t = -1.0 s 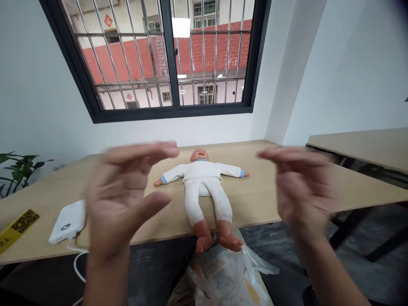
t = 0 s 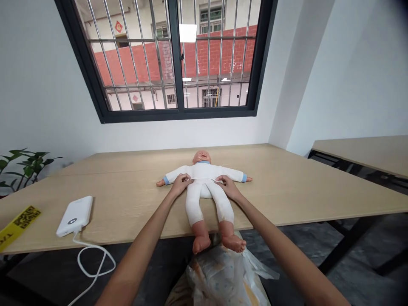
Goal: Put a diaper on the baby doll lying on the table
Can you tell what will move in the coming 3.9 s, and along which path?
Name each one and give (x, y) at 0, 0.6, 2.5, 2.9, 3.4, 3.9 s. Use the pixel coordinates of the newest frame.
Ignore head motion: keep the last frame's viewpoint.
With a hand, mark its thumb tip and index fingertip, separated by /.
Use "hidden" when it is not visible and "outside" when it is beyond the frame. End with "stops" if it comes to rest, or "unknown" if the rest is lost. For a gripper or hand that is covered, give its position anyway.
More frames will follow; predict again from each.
white diaper with orange trim: (224, 275) (224, 275) (223, 242) (213, 241) (216, 238) (220, 242)
left hand: (193, 181)/(190, 182) (186, 180)/(186, 180) (198, 202)/(198, 200) (188, 205)/(193, 201) (198, 208)/(202, 203) (202, 214)/(205, 211)
right hand: (216, 182)/(216, 182) (220, 181)/(221, 182) (258, 265)/(252, 232) (249, 262)/(245, 239) (214, 269)/(221, 279) (231, 269)/(239, 287)

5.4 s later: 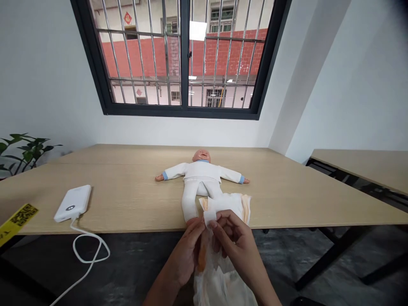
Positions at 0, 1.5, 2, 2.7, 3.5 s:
white diaper with orange trim: (220, 257) (189, 250) (190, 249) (198, 243) (208, 246)
right hand: (213, 223)/(213, 227) (219, 258)/(213, 235) (219, 244)/(216, 243) (222, 194)/(220, 196) (217, 198)/(221, 187)

